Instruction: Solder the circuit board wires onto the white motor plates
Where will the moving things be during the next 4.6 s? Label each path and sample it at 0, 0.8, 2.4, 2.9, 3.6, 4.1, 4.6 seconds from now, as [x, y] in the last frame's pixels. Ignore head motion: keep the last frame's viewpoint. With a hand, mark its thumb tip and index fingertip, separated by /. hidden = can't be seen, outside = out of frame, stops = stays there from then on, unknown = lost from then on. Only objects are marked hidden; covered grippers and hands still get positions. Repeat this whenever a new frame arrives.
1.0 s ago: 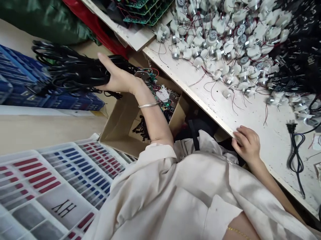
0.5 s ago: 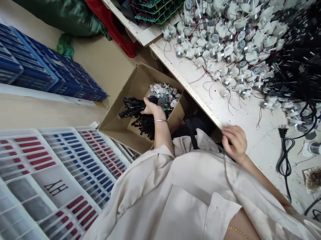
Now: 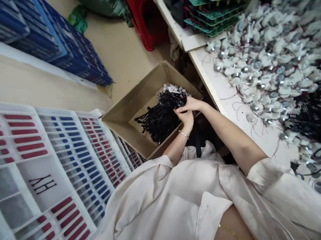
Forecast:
bundle of black power cords with circuit boards: [172, 104] [174, 95] [158, 115] [167, 103] [163, 116] [170, 114] [168, 111]
left hand: [188, 103]/[182, 101] [167, 104]/[176, 106] unknown
right hand: [176, 113]/[175, 101] [177, 99]/[180, 95] [172, 113]/[162, 108] [180, 100]/[169, 95] [172, 123]/[166, 123] [179, 111]/[171, 108] [178, 100]/[170, 96]

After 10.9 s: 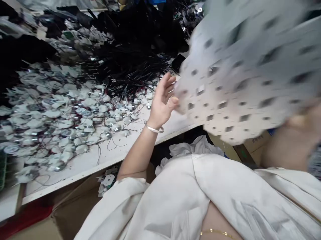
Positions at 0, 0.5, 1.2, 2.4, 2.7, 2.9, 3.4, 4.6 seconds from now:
stack of white and silver perforated plate panels: [202, 108] [158, 127] [155, 115] [156, 129] [163, 133] [162, 133] [163, 137] [165, 132]
clear plastic wrap strip: hidden [159, 129] [159, 123] [156, 136] [163, 134] [162, 136] [163, 139] [165, 136]
left hand: [179, 102]/[170, 79] [137, 138]/[131, 135] [128, 134]/[121, 131] [130, 147]/[122, 149] [120, 148]/[119, 147] [134, 136]/[133, 134] [148, 122]/[145, 117] [141, 147]/[134, 144]

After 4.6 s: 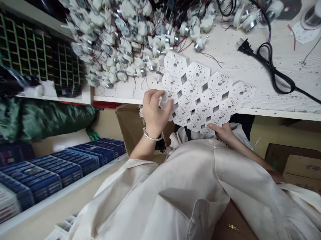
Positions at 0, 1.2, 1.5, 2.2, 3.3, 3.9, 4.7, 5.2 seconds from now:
stack of white and silver perforated plate panels: [203, 97] [197, 100] [200, 104] [201, 108] [198, 107] [199, 106] [210, 104] [172, 76]
clear plastic wrap strip: [201, 101] [196, 99] [204, 108] [210, 102] [207, 102] [210, 97] [215, 77] [175, 63]
left hand: [169, 100]/[163, 93] [169, 109]/[161, 99] [208, 101]/[209, 100] [230, 93]/[221, 95] [225, 94]/[218, 96] [240, 79]/[246, 64] [235, 43]/[218, 33] [166, 114]/[151, 109]

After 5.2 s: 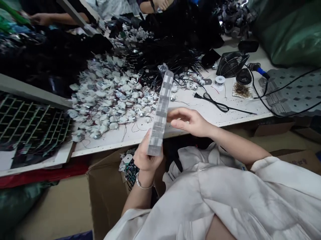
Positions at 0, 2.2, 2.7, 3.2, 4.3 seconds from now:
stack of white and silver perforated plate panels: [161, 113] [196, 111] [199, 93] [224, 61] [189, 124]
clear plastic wrap strip: [161, 107] [27, 83] [187, 114] [239, 113] hidden
right hand: [171, 122]/[171, 118] [206, 110]/[206, 104] [227, 95]/[224, 91] [258, 88]/[253, 91] [219, 104]/[213, 106]

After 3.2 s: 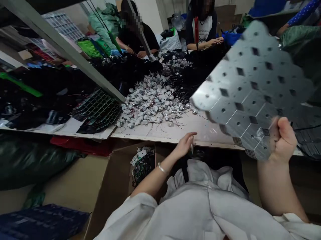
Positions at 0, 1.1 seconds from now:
stack of white and silver perforated plate panels: [251, 90] [208, 133]
left hand: [199, 135]/[199, 132] [174, 138]/[178, 132]
right hand: [280, 118]/[275, 120] [240, 123]/[234, 125]

